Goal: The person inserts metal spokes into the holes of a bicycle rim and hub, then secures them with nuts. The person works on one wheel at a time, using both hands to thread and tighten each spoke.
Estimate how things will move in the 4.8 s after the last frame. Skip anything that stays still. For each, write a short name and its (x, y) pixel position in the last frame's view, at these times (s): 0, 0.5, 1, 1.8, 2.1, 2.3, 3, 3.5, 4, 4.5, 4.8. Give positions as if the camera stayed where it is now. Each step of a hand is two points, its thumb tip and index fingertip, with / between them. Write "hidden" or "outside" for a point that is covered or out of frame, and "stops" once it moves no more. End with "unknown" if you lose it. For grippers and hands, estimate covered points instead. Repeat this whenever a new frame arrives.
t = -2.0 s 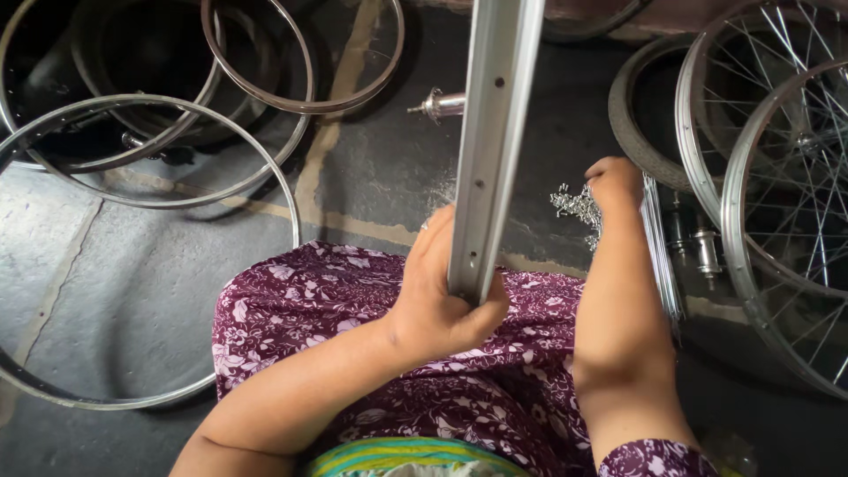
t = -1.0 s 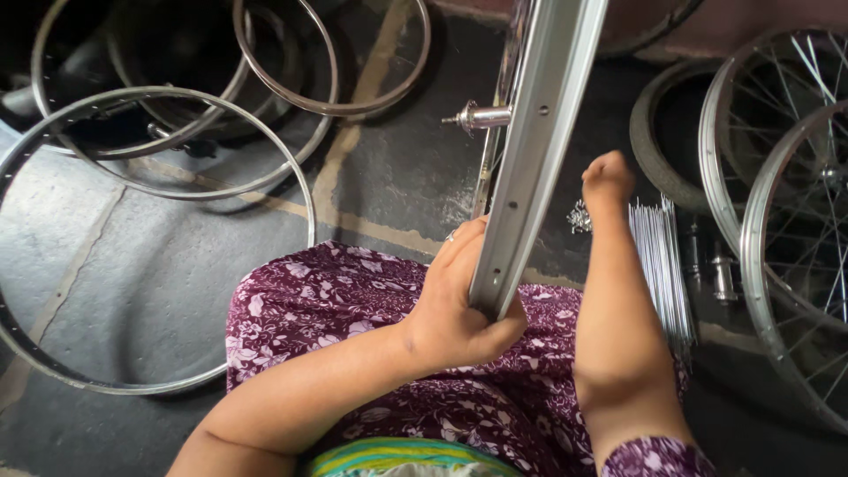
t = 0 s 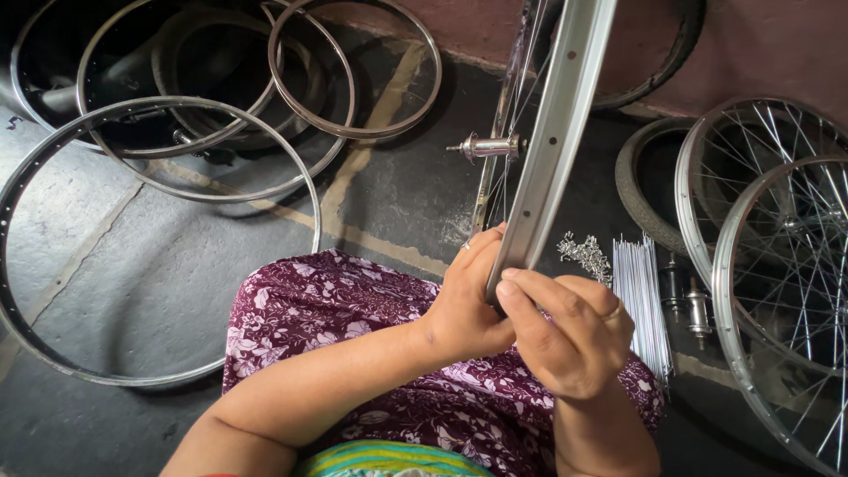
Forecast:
silver bicycle rim with hub and spokes: (551, 146) (536, 146) (504, 120) (457, 167) (467, 162) (467, 152) (455, 154) (387, 137) (381, 142) (482, 122) (492, 128)
small metal spoke nut: hidden (477, 301) (402, 329) hidden hidden hidden hidden (309, 290) (305, 298) hidden hidden
left hand: (527, 295)/(526, 248) (506, 320)/(506, 274) (444, 346)/(444, 294) (370, 368)/(369, 317) (376, 359)/(377, 310) (379, 356)/(382, 289) (379, 347)/(383, 304) (327, 309)/(351, 253) (325, 312)/(354, 257) (411, 268)/(402, 242) (415, 288)/(404, 257)
right hand: (511, 284)/(503, 280) (456, 312)/(474, 305) (383, 332)/(409, 339) (304, 360)/(297, 347) (331, 364)/(311, 338) (311, 341)/(312, 321) (318, 346)/(326, 326) (447, 199)/(458, 195) (453, 185)/(457, 191) (454, 232)/(444, 245) (468, 238)/(454, 249)

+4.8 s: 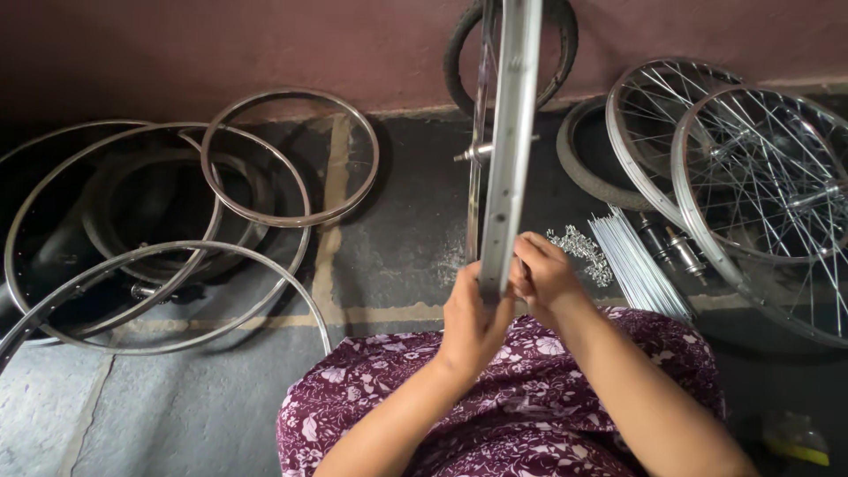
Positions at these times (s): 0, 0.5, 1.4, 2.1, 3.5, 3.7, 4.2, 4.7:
silver bicycle rim with hub and spokes: (510, 148) (525, 169) (516, 160) (521, 175) (521, 173) (521, 170) (527, 163) (535, 161)
left hand: (508, 290)/(493, 268) (509, 327)/(487, 295) (501, 301)/(473, 264) (504, 317)/(500, 282) (501, 318)/(496, 279) (506, 312)/(494, 276) (507, 305)/(493, 274) (515, 306)/(498, 275)
right hand: (517, 239)/(510, 252) (491, 265)/(496, 251) (492, 225)/(482, 236) (571, 248)/(570, 241) (506, 310)/(515, 294) (489, 312)/(498, 299) (490, 304)/(497, 294) (495, 304)/(502, 298)

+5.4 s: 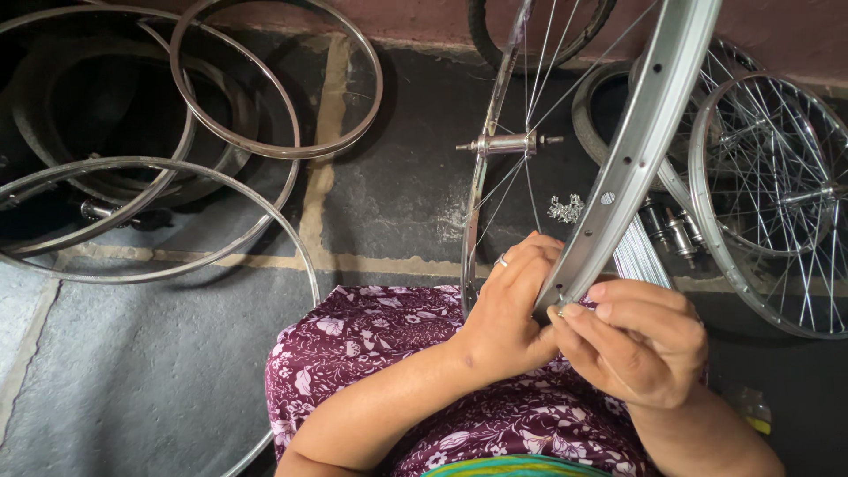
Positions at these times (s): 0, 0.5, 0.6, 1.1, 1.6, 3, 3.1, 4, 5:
silver bicycle rim with hub and spokes: (636, 148) (638, 146) (634, 147) (633, 142) (634, 145) (632, 138) (631, 138) (621, 142) (459, 108)
left hand: (576, 312)/(566, 278) (578, 310)/(568, 273) (576, 312)/(569, 271) (571, 318)/(566, 270) (575, 308)/(569, 269) (571, 300)/(564, 274) (573, 305)/(564, 271) (563, 308)/(560, 274) (479, 270)/(490, 218)
right hand: (555, 308)/(574, 313) (549, 311)/(566, 303) (538, 310)/(573, 294) (537, 326)/(570, 281) (549, 313)/(560, 298) (583, 334)/(586, 306) (586, 330)/(600, 306) (572, 318)/(602, 332) (497, 141)/(505, 158)

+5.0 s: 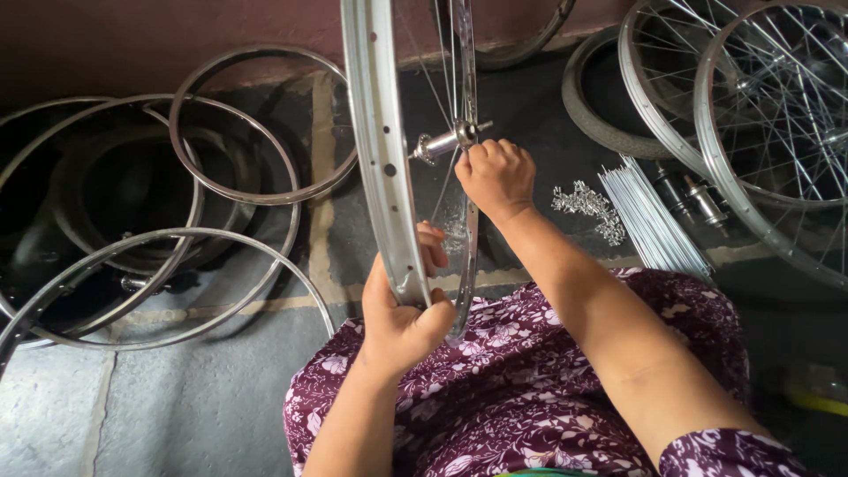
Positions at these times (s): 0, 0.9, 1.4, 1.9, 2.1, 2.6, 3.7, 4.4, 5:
silver bicycle rim with hub and spokes: (384, 148) (528, 82) (615, 107) (646, 118) (633, 120) (647, 124) (603, 143) (596, 127) (634, 118)
left hand: (438, 298)/(436, 247) (557, 240)/(548, 214) (651, 271)/(632, 255) (669, 268)/(644, 266) (669, 269)/(650, 266) (681, 269)/(648, 232) (628, 284)/(620, 250) (621, 263)/(612, 259) (671, 283)/(664, 247)
right hand: (466, 151)/(478, 166) (541, 198)/(529, 199) (607, 187)/(589, 193) (610, 198)/(605, 203) (606, 196)/(598, 201) (621, 206)/(596, 203) (558, 193)/(559, 187) (584, 148)/(575, 134) (569, 195)/(573, 171)

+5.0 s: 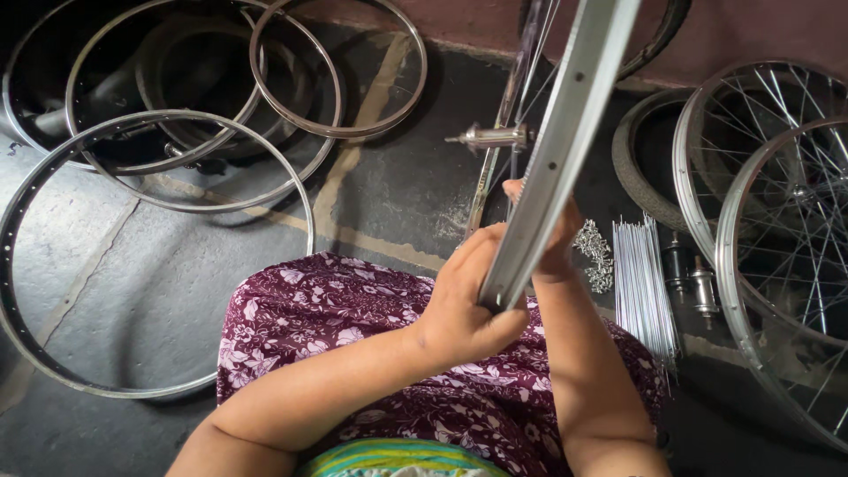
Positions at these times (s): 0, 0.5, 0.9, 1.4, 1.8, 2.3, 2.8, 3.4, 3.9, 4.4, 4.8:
silver bicycle rim with hub and spokes: (563, 143) (535, 127) (533, 137) (535, 139) (533, 139) (557, 139) (563, 143) (562, 138) (543, 137) (500, 131) (481, 139)
small metal spoke nut: hidden hidden hidden (501, 285) (500, 286) (499, 287) (497, 288) (496, 283) (495, 280) (470, 266) (462, 305)
left hand: (515, 303)/(519, 265) (506, 266)/(501, 257) (534, 275)/(521, 236) (533, 283)/(528, 244) (530, 278)/(524, 238) (532, 298)/(524, 249) (534, 299)/(525, 253) (531, 298)/(524, 248) (527, 287)/(521, 242) (494, 262)/(497, 251) (489, 302)/(487, 297)
right hand: (500, 204)/(513, 183) (549, 203)/(546, 184) (477, 284)/(493, 267) (472, 289)/(508, 281) (495, 301)/(486, 275) (491, 317)/(491, 286) (473, 293)/(494, 271) (498, 315)/(504, 288) (476, 291)/(499, 272) (610, 198)/(612, 205) (498, 172)/(509, 170)

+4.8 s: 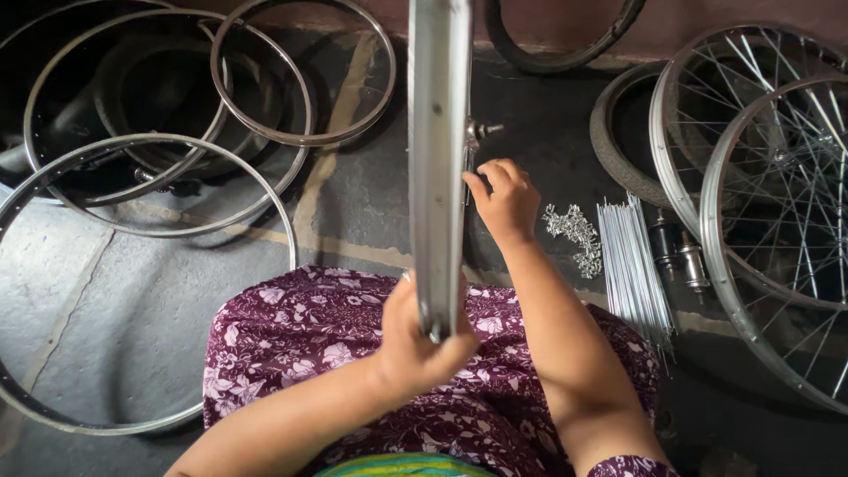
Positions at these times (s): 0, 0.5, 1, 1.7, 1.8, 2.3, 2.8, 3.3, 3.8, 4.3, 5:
silver bicycle rim with hub and spokes: (439, 152) (462, 162) (438, 105) (476, 109) (474, 118) (478, 124) (468, 123) (451, 119) stops
small metal spoke nut: (436, 331) (454, 358) hidden hidden hidden hidden hidden hidden hidden hidden hidden
left hand: (465, 325)/(461, 321) (480, 352)/(474, 353) (456, 189)/(427, 140) (477, 257)/(456, 232) (478, 271)/(462, 234) (473, 280)/(454, 253) (477, 279)/(457, 267) (461, 263)/(448, 247) (471, 267)/(451, 260) (474, 270)/(453, 260) (465, 265)/(444, 256)
right hand: (472, 174)/(483, 172) (482, 175)/(486, 171) (477, 176)/(473, 179) (489, 172)/(478, 175) (490, 175)/(473, 173) (490, 175)/(478, 175) (478, 175)/(464, 173) (428, 238)/(439, 218) (443, 226)/(455, 207) (440, 229)/(453, 215) (434, 224)/(454, 210)

